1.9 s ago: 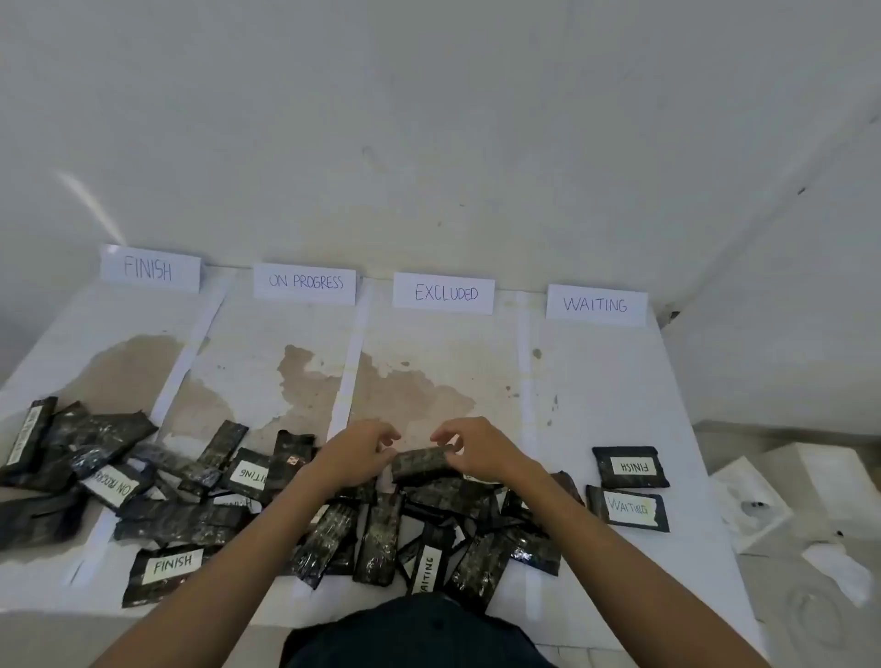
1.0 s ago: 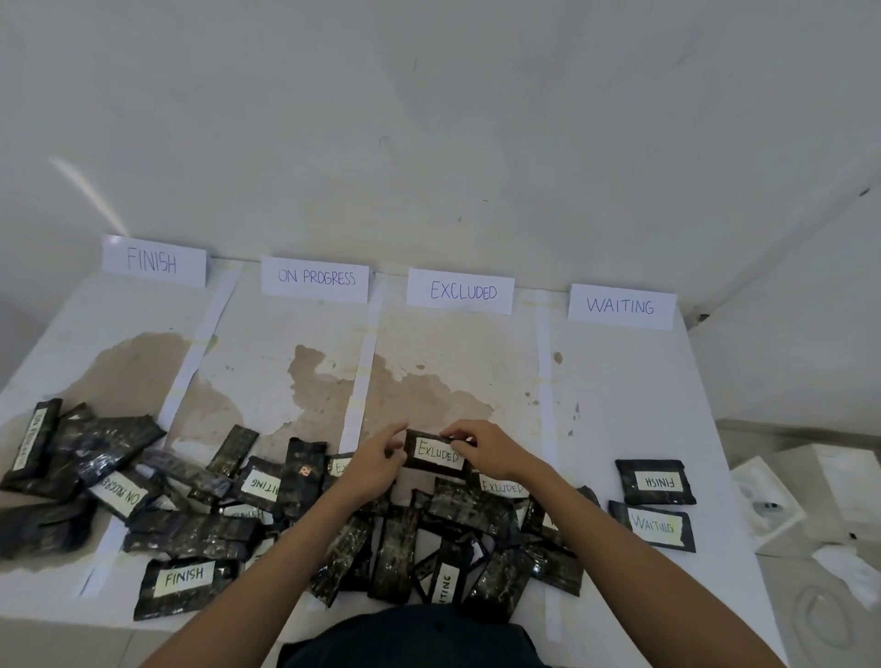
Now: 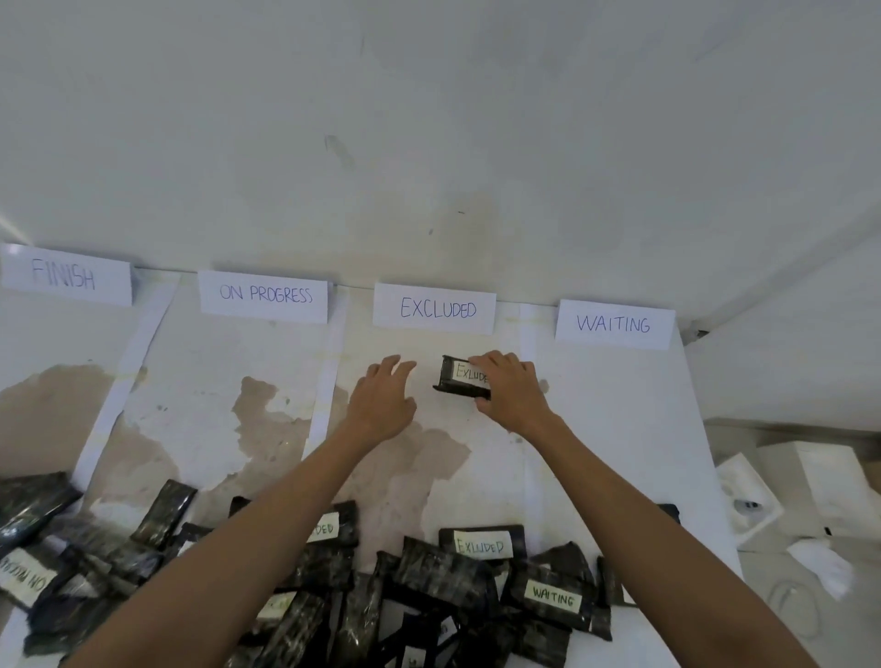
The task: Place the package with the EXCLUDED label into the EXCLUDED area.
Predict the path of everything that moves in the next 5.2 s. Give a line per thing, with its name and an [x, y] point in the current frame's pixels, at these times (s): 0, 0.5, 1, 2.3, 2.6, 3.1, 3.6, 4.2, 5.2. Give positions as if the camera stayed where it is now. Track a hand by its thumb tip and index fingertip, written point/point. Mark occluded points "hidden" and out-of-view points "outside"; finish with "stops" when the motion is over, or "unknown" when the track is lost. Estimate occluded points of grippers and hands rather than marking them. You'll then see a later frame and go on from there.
black package labeled EXCLUDED: [483, 544] [483, 544] [483, 544] [420, 421] [395, 363] [384, 358] stops
black package labeled EXCLUDED: [322, 525] [322, 525] [322, 525] [322, 525] [322, 525] [322, 525] [322, 525] [308, 527] [372, 407]
left hand: [407, 397]/[410, 359] [414, 386]/[420, 355] [421, 421]/[428, 387] [356, 422]/[364, 396] [341, 388]/[347, 365] [342, 385]/[346, 357] [300, 470]/[308, 444] [271, 521]/[280, 490] [327, 428]/[329, 401]
right hand: [480, 397]/[473, 358] [477, 379]/[468, 348] [476, 414]/[462, 382] [435, 446]/[426, 405] [404, 383]/[400, 348] [394, 374]/[390, 334] [359, 473]/[348, 441] [333, 543]/[324, 496] [395, 424]/[387, 384]

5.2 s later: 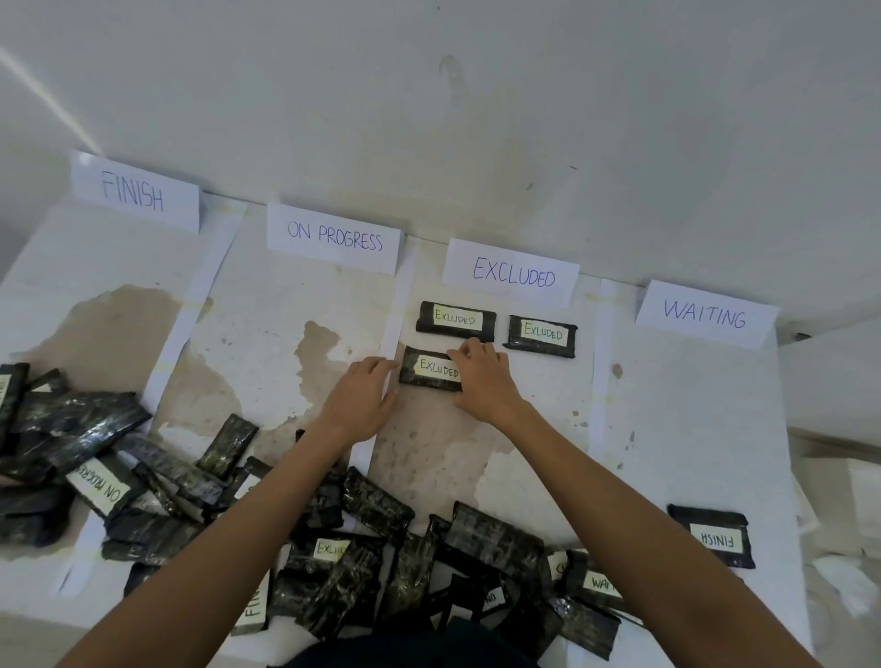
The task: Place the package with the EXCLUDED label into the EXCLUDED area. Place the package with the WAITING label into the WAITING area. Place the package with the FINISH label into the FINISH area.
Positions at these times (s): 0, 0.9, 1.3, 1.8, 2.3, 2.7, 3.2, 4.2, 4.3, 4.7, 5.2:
black package labeled WAITING: [376, 503] [358, 497] [366, 485] [390, 488] [405, 508] [473, 496] [647, 425] [643, 358] [649, 360] stops
black package labeled FINISH: [713, 537] [713, 537] [713, 537] [713, 537] [713, 537] [713, 537] [713, 537] [713, 537] [713, 537] [706, 538] [707, 515]
black package labeled FINISH: hidden [319, 441] [326, 441] [329, 420] stops
left hand: [391, 386]/[393, 358] [334, 497]/[339, 461] [321, 502]/[323, 467] [343, 508]/[344, 469] [392, 508]/[411, 481] [468, 480]/[465, 442] [575, 428]/[581, 384] [624, 413]/[631, 375] [633, 419]/[639, 383] [649, 482]/[655, 446] [659, 505]/[653, 467]
right hand: [457, 390]/[452, 347] [373, 530]/[372, 474] [380, 512]/[385, 494] [413, 503]/[395, 494] [415, 548]/[426, 457] [514, 525]/[488, 485] [683, 462]/[677, 420] [684, 380]/[673, 341] [694, 392]/[681, 353] [704, 532]/[680, 485] [718, 504]/[722, 479]

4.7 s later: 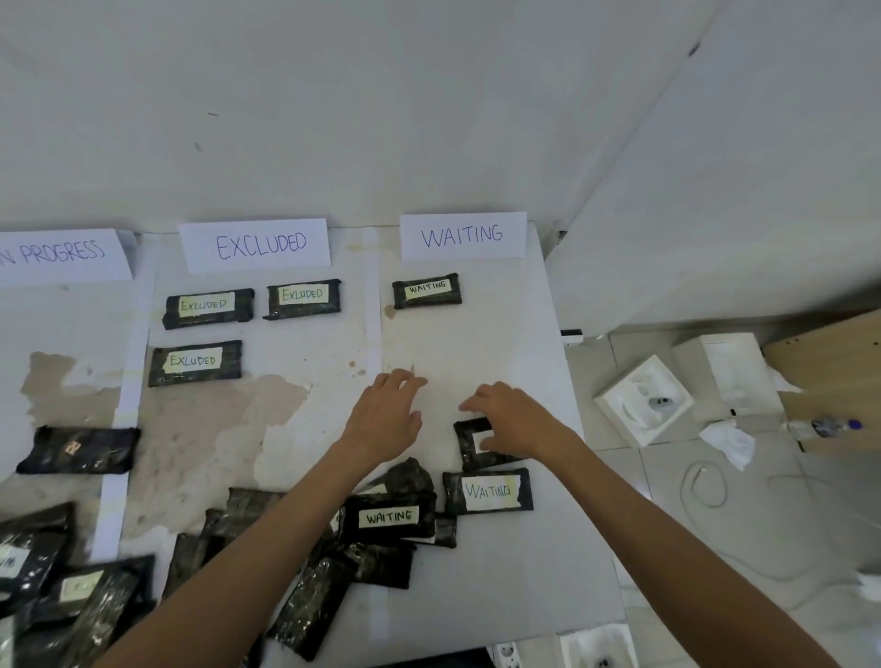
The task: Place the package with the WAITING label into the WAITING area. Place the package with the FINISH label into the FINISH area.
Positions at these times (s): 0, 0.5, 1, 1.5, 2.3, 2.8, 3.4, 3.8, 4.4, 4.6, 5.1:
black package labeled FINISH: [489, 442] [454, 419] [342, 407] [100, 425] outside outside outside outside stops
left hand: [416, 407]/[423, 372] [403, 425]/[402, 391] [341, 448]/[314, 382] [82, 473]/[60, 395] outside outside outside outside outside outside outside
right hand: [482, 437]/[459, 401] [457, 406]/[459, 382] [355, 410]/[366, 391] [112, 440]/[117, 372] outside outside outside outside outside outside outside

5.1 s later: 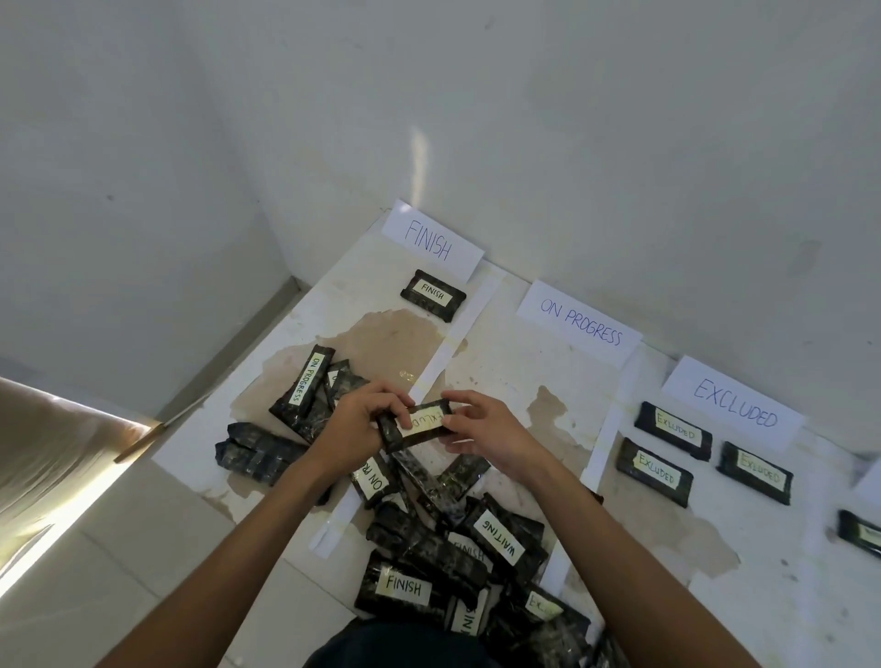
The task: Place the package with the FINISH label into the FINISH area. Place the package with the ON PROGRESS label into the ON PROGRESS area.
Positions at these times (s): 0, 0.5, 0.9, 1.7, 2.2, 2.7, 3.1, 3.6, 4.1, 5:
black package labeled EXCLUDED: [417, 423] [454, 431] [482, 422] [724, 516] [732, 511] [740, 513] stops
black package labeled FINISH: [538, 477] [538, 477] [538, 477] [538, 477] [538, 477] [564, 495] [571, 484] [550, 473] [509, 435] [382, 270]
left hand: [400, 435]/[411, 426] [438, 442]/[450, 413] [479, 426]/[485, 420] [645, 492]/[652, 466] [650, 487]/[660, 462] [563, 511]/[578, 474] [569, 483]/[573, 474] [546, 472]/[556, 455] [514, 457]/[514, 442] [347, 317]/[343, 288]
right hand: [444, 420]/[439, 400] [459, 401]/[461, 388] [478, 452]/[490, 406] [747, 542]/[736, 500] [761, 529]/[740, 490] [683, 528]/[681, 490] [646, 532]/[646, 497] [587, 513]/[621, 467] [511, 471]/[535, 432] [388, 285]/[399, 259]

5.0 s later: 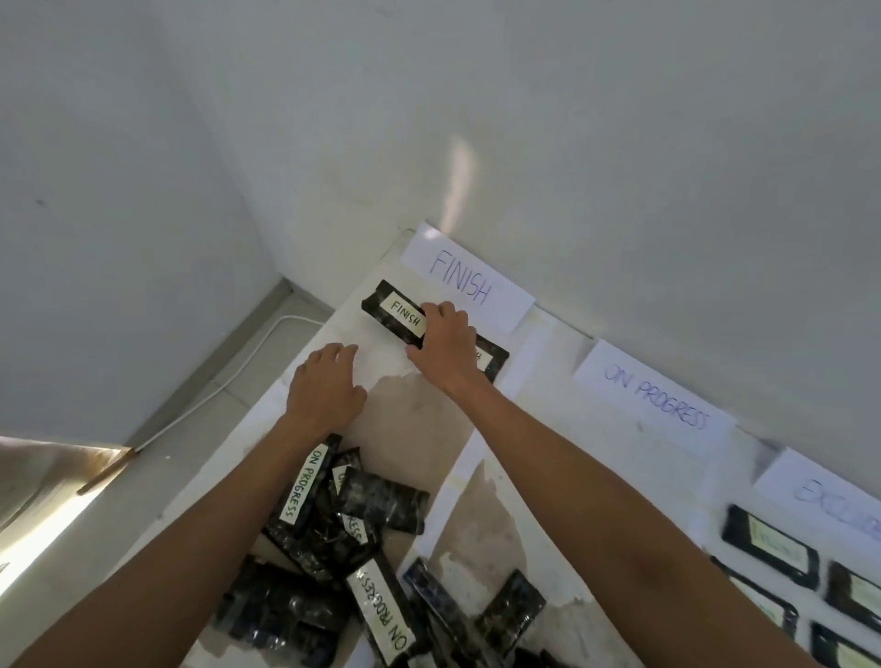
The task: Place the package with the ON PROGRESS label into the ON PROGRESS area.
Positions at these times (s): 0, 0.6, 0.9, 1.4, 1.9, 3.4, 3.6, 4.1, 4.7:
black package labeled ON PROGRESS: [306, 482] [306, 482] [302, 492] [407, 471] [535, 427] [555, 413] stops
black package labeled ON PROGRESS: [383, 501] [383, 501] [383, 501] [383, 501] [383, 501] [395, 486] [403, 457] [457, 483] [572, 487]
left hand: [357, 386]/[351, 343] [340, 416]/[331, 384] [337, 462]/[331, 429] [403, 429]/[399, 432] [519, 417]/[487, 385] [389, 502]/[407, 471] [384, 460]/[405, 440] [443, 475]/[450, 443] [547, 505]/[543, 476]
right hand: [411, 342]/[425, 307] [399, 359]/[404, 318] [407, 411]/[403, 372] [410, 503]/[415, 455] [550, 457]/[549, 426] [484, 500]/[476, 457] [491, 507]/[480, 464] [494, 510]/[512, 440] [561, 518]/[580, 467]

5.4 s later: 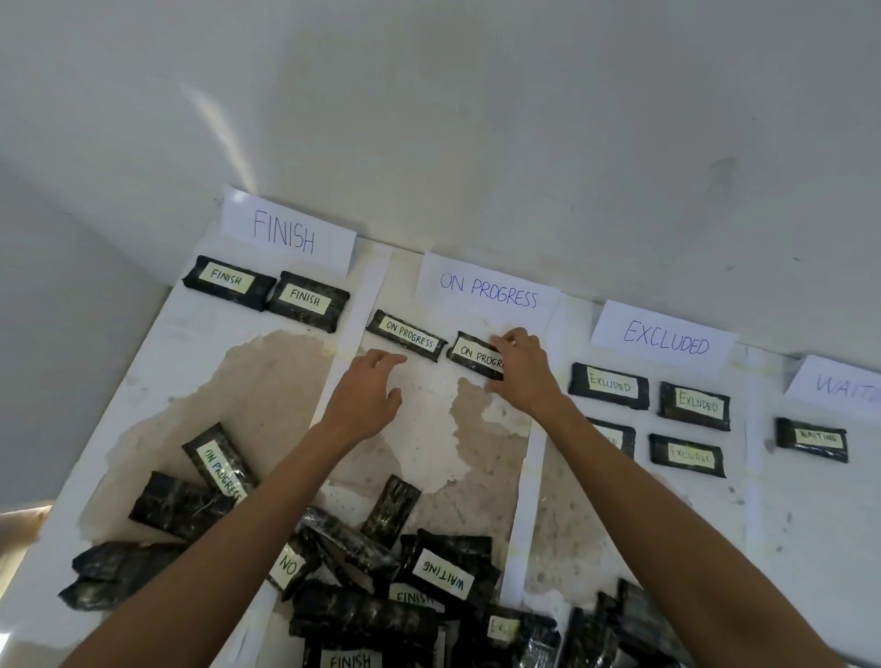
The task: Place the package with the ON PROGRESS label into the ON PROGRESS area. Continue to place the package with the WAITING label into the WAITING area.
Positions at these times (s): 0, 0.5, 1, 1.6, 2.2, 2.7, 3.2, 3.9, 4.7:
black package labeled WAITING: [445, 574] [445, 574] [425, 562] [504, 578] [678, 643] [869, 599] outside outside outside
left hand: [394, 386]/[401, 354] [383, 498]/[398, 477] [388, 554]/[403, 526] [462, 568]/[484, 554] [644, 601]/[655, 579] [773, 565]/[775, 525] [819, 519]/[822, 485] [808, 496]/[808, 471] [834, 615]/[831, 589]
right hand: [483, 384]/[493, 339] [451, 482]/[442, 446] [432, 580]/[430, 559] [515, 579]/[537, 535] [682, 666]/[685, 594] outside outside outside outside/[857, 645]

